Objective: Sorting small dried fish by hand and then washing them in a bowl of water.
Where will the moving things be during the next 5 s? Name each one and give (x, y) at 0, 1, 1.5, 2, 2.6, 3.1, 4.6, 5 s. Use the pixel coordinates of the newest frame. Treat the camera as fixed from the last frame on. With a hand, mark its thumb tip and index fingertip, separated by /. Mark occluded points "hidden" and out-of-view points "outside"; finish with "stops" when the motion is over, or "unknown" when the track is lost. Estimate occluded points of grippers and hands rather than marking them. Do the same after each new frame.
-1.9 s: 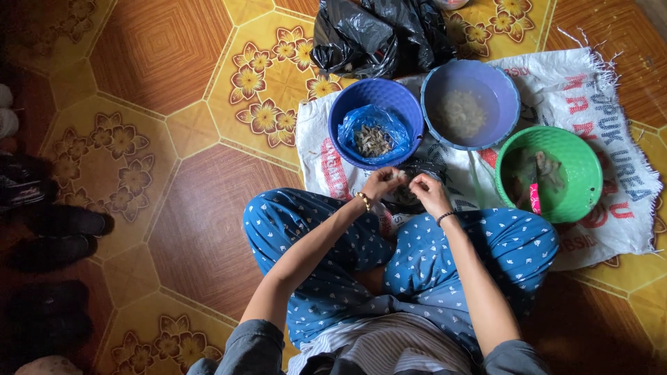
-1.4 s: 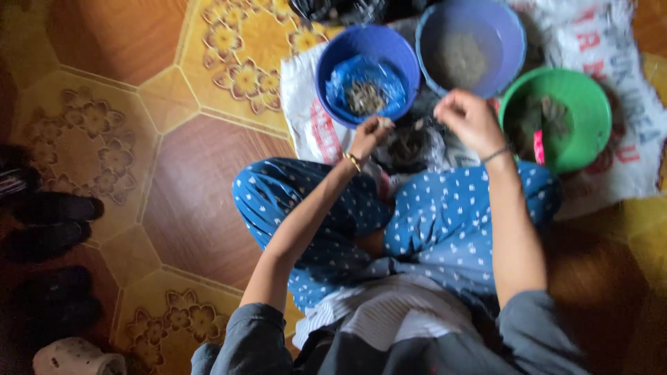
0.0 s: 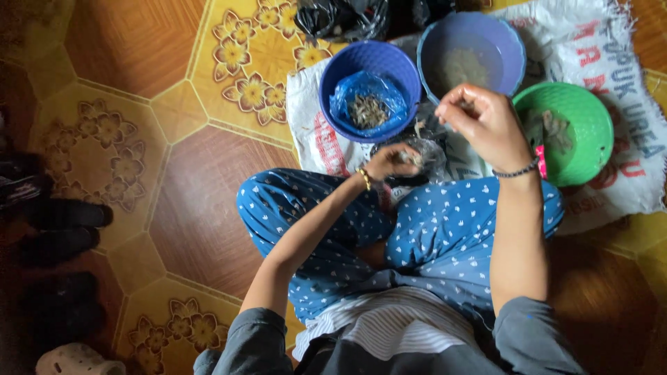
bunch of small pale fish: (414, 159) (392, 170) (382, 168) (395, 146) (406, 145) (404, 140) (410, 141) (412, 138)
small grey fish: hidden hidden hidden (404, 152) (413, 146) (413, 142) stops
left hand: (419, 173)/(419, 156) (402, 174)/(398, 175) (397, 167)/(396, 170) (397, 144)/(393, 145) (404, 145)/(403, 147) (397, 131)/(398, 139) (407, 148)/(404, 147) (407, 145)/(406, 143)
right hand: (439, 109)/(438, 112) (420, 147)/(410, 145) (404, 163)/(404, 157) (411, 159)/(413, 155) (419, 150)/(422, 148) (425, 146)/(427, 146) (415, 145)/(420, 148) (416, 142)/(416, 151)

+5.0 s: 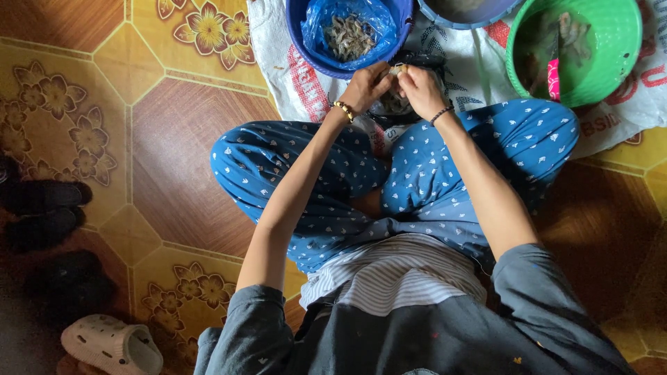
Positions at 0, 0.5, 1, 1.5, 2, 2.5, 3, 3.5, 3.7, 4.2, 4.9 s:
bunch of small pale fish: (396, 70) (394, 76) (389, 75) (390, 70) (387, 73) (325, 36) (324, 34) (323, 32) (322, 32) (317, 36) (329, 42)
left hand: (391, 79)/(390, 77) (387, 86)/(385, 86) (390, 81)/(383, 87) (387, 86)/(384, 82) (384, 82)/(382, 80) (328, 41)/(330, 45) (326, 41)/(326, 43) (326, 40)/(327, 37) (325, 39)/(328, 42) (321, 39)/(325, 43) (337, 51)/(333, 52)
right hand: (402, 74)/(402, 85) (403, 80)/(405, 74) (417, 77)/(416, 74) (390, 77)/(395, 72) (396, 70)/(395, 69) (366, 36)/(354, 30) (337, 43)/(337, 41) (340, 41)/(342, 37) (340, 42)/(340, 38) (341, 40)/(338, 40) (340, 31)/(319, 14)

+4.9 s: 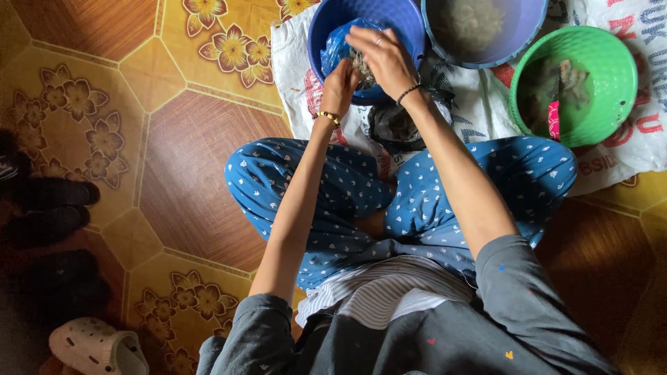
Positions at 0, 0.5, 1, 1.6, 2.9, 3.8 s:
bunch of small pale fish: (352, 61) (354, 66) (355, 66) outside hidden hidden
left hand: (359, 70)/(355, 71) (356, 71)/(353, 74) (359, 75)/(353, 75) outside (439, 15)/(437, 14) outside
right hand: (364, 52)/(347, 35) (360, 59)/(360, 61) (359, 49)/(357, 51) (393, 67)/(386, 47) (466, 7)/(464, 13) outside

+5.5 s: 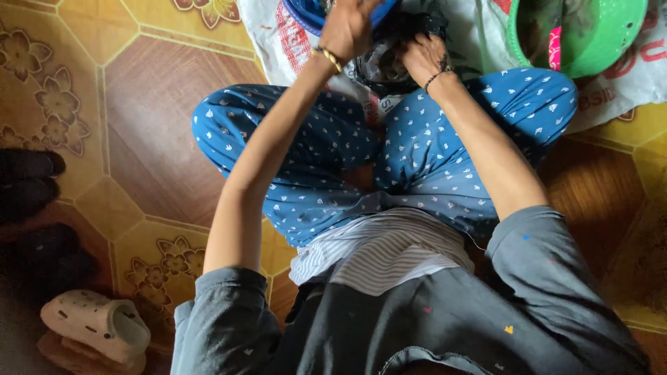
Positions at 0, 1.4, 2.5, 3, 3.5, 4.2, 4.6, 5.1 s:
left hand: (367, 14)/outside (384, 65)/(379, 60) (384, 65)/(381, 58) (379, 61)/(380, 52) (383, 63)/(384, 56) (387, 71)/(386, 62) (390, 71)/(383, 57) (392, 73)/(388, 67)
right hand: (404, 52)/(403, 51) (390, 64)/(381, 54) (385, 67)/(384, 67) (400, 57)/(395, 63) (403, 69)/(398, 67) (392, 68)/(390, 63) (396, 65)/(397, 64) (393, 69)/(394, 65)

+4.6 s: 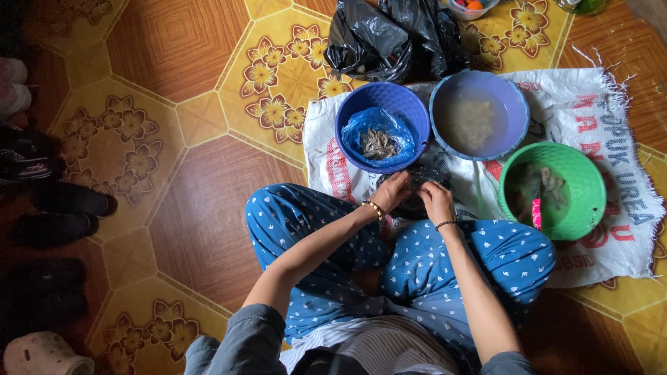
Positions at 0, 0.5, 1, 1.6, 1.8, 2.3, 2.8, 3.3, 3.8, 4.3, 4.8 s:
right hand: (417, 191)/(418, 190) (414, 193)/(416, 191) (415, 191)/(414, 186) (411, 195)/(412, 191) (413, 193)/(416, 190) (418, 191)/(417, 190) (419, 203)/(420, 202) (418, 208)/(419, 206) (415, 197)/(413, 195) (413, 193)/(413, 192) (425, 182)/(423, 187)

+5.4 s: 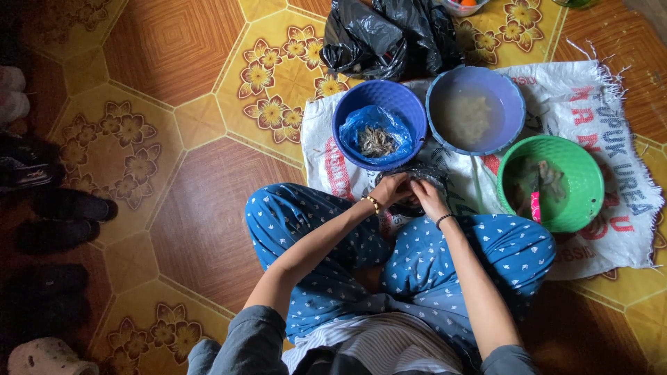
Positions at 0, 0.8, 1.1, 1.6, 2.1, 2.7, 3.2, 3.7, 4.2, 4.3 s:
small grey fish: (410, 180) (409, 183) (408, 185) (408, 184) (405, 166) (410, 164) hidden hidden hidden hidden
left hand: (413, 194)/(407, 185) (410, 187)/(407, 179) (410, 185)/(407, 178) (411, 185)/(409, 178) (403, 164)/(406, 162) (407, 163)/(410, 159) (411, 175)/(413, 167) (411, 175)/(413, 168) (411, 168)/(413, 164) (411, 166)/(412, 163)
right hand: (410, 182)/(409, 188) (411, 187)/(411, 186) (410, 189)/(411, 186) (412, 189)/(413, 188) (437, 174)/(435, 174) (425, 183)/(423, 183) (423, 171)/(423, 171) (419, 172)/(420, 171) (423, 168)/(420, 170) (417, 169)/(417, 172)

